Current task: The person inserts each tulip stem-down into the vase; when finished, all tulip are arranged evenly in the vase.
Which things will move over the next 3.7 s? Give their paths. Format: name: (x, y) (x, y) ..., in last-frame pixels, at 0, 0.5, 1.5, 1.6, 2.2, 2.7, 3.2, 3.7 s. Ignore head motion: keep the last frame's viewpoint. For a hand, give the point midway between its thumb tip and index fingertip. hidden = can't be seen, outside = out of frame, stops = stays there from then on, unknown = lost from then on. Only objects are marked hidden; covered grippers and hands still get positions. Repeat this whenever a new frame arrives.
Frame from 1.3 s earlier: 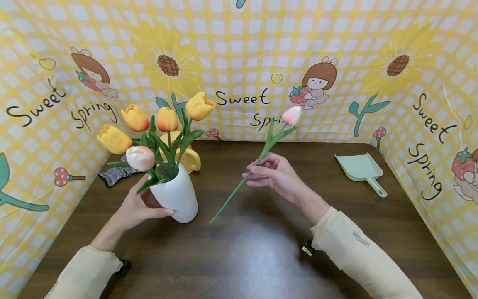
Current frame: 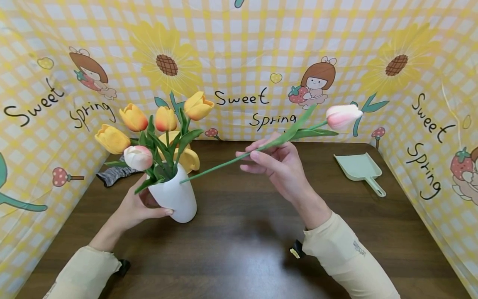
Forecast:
pink and white tulip with green stem: (278, 142) (266, 131) (206, 137) (200, 139) (188, 136) (170, 144) (169, 155) (162, 158)
left hand: (161, 191) (161, 191) (161, 190) (161, 190) (161, 190) (161, 191) (160, 190) (143, 180)
right hand: (247, 152) (229, 144) (187, 155) (184, 155) (175, 154) (164, 164) (172, 167) (214, 153)

